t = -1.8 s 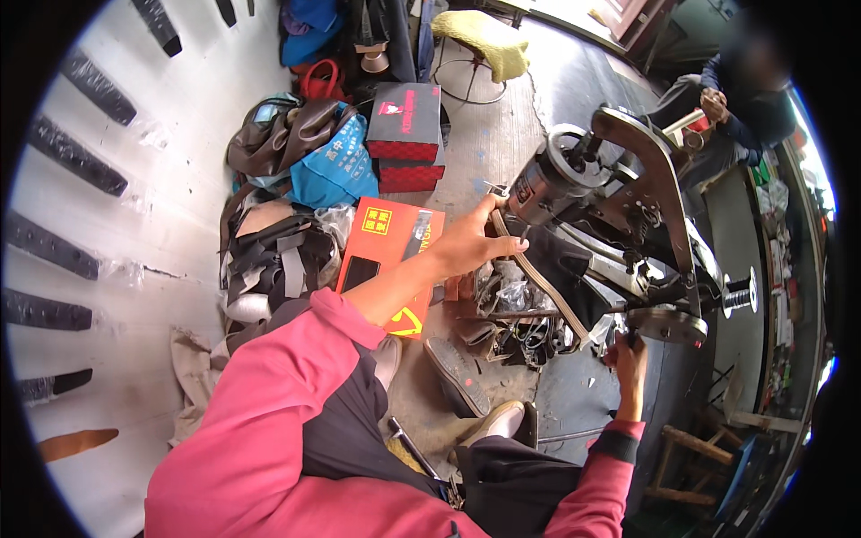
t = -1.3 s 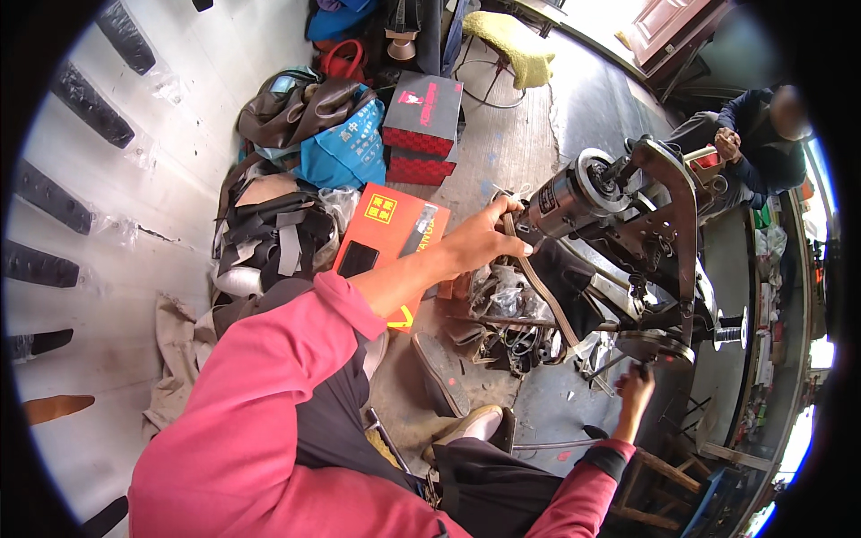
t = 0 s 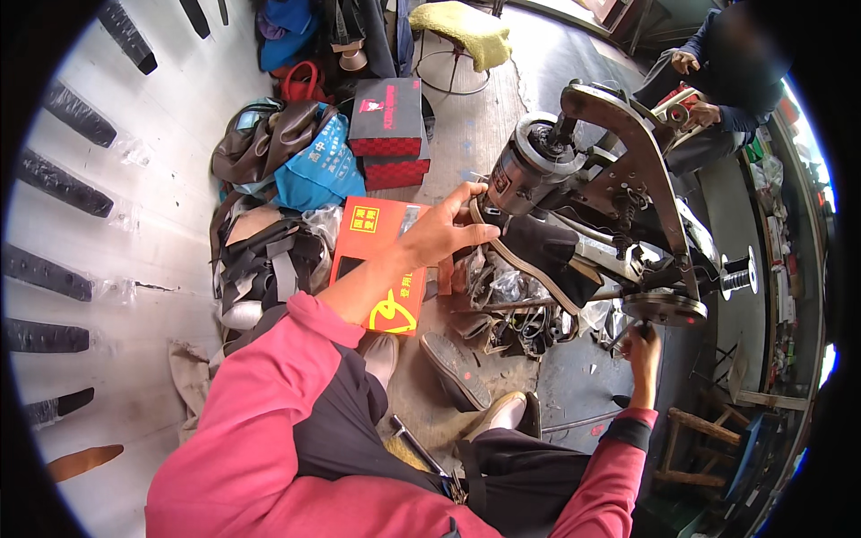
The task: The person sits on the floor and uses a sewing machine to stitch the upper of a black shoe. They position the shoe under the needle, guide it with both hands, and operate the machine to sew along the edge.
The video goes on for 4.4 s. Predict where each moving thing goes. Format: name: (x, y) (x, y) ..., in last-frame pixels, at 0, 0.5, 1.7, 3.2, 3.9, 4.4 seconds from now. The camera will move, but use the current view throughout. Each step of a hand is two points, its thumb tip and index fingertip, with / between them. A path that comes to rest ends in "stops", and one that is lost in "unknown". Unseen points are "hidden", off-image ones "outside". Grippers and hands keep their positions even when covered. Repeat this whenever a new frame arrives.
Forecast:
left hand: (499, 231)/(490, 193) (519, 240)/(493, 188) (505, 238)/(491, 198) (504, 233)/(467, 181) (492, 228)/(484, 193) (485, 228)/(484, 199)
right hand: (635, 325)/(635, 329) (613, 314)/(612, 320) (655, 327)/(655, 329) (608, 312)/(608, 314) (612, 312)/(615, 310) (602, 312)/(602, 318)

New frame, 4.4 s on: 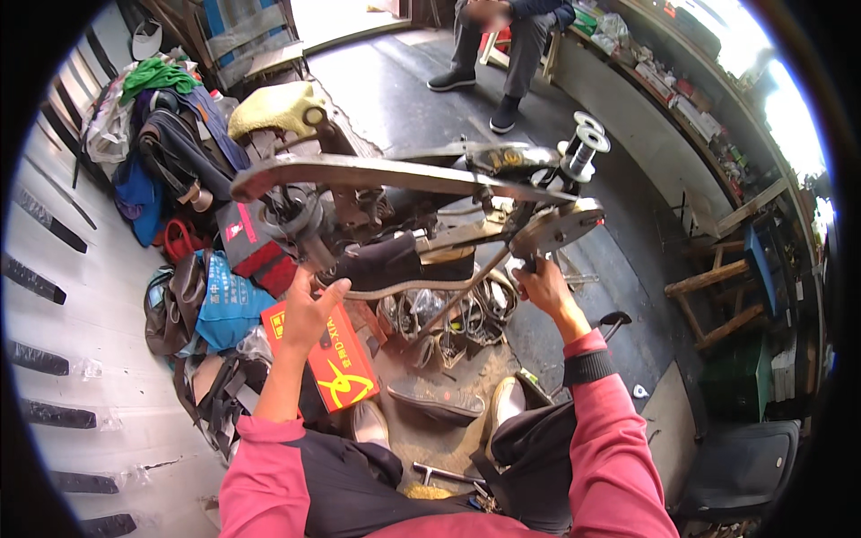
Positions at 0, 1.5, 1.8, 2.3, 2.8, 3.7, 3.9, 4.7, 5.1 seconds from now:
black shoe with tan sole: (393, 265) (375, 276) (373, 278) (395, 268) (395, 269) (393, 265) stops
sewing machine crank wheel: (557, 230) (575, 220) (576, 219) (570, 222) (580, 218) (567, 224) (572, 225) (571, 224) (562, 226)
left hand: (346, 282)/(334, 259) (353, 283)/(315, 250) (353, 287)/(322, 258) (368, 283)/(341, 256) stops
right hand: (517, 269)/(523, 273) (532, 260)/(537, 268) (534, 258)/(539, 268) (527, 257)/(532, 263) (581, 243)/(581, 244) (549, 244)/(549, 247) (601, 221)/(596, 219) (585, 238)/(584, 234) (562, 234)/(562, 237)

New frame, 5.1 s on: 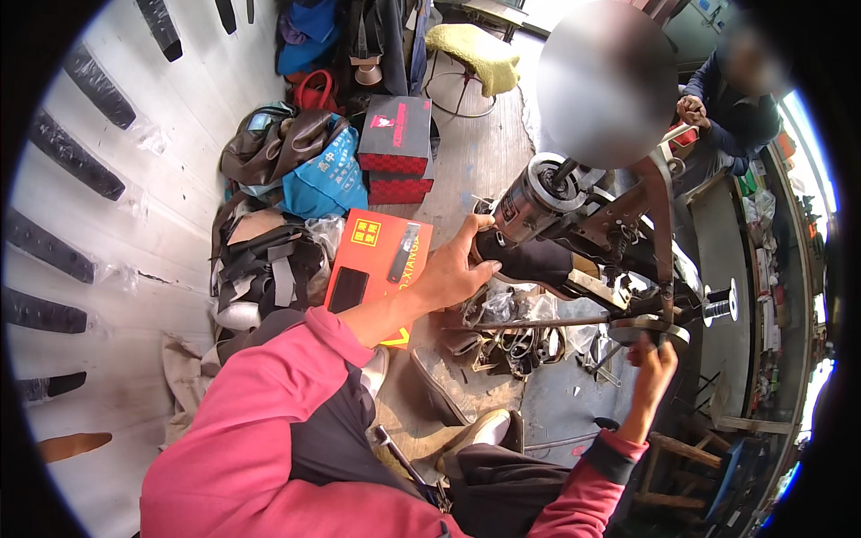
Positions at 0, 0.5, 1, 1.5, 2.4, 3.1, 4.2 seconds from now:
left hand: (495, 266)/(490, 223) (491, 264)/(481, 218) (494, 270)/(488, 232) (501, 285)/(477, 226) (483, 271)/(478, 216) (508, 275)/(496, 228) (508, 275)/(501, 213)
right hand: (644, 338)/(642, 340) (607, 342)/(605, 349) (601, 338)/(598, 344) (662, 347)/(662, 345) (659, 355)/(659, 353) (601, 334)/(598, 339) (655, 356)/(655, 355)

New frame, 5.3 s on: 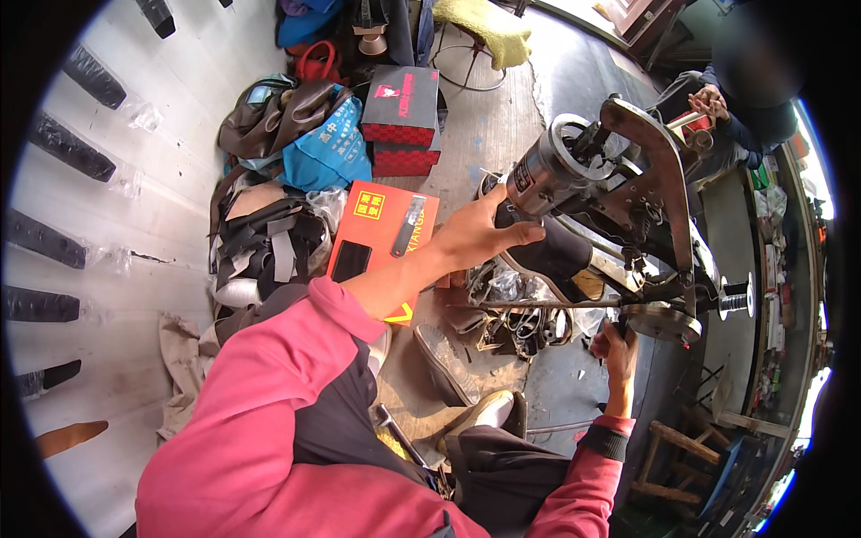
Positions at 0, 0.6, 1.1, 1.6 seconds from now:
left hand: (534, 235)/(517, 195) (532, 253)/(518, 187) (535, 255)/(523, 193) (535, 246)/(521, 202)
right hand: (609, 322)/(605, 330) (682, 336)/(678, 337) (623, 322)/(620, 326) (630, 334)/(629, 336)

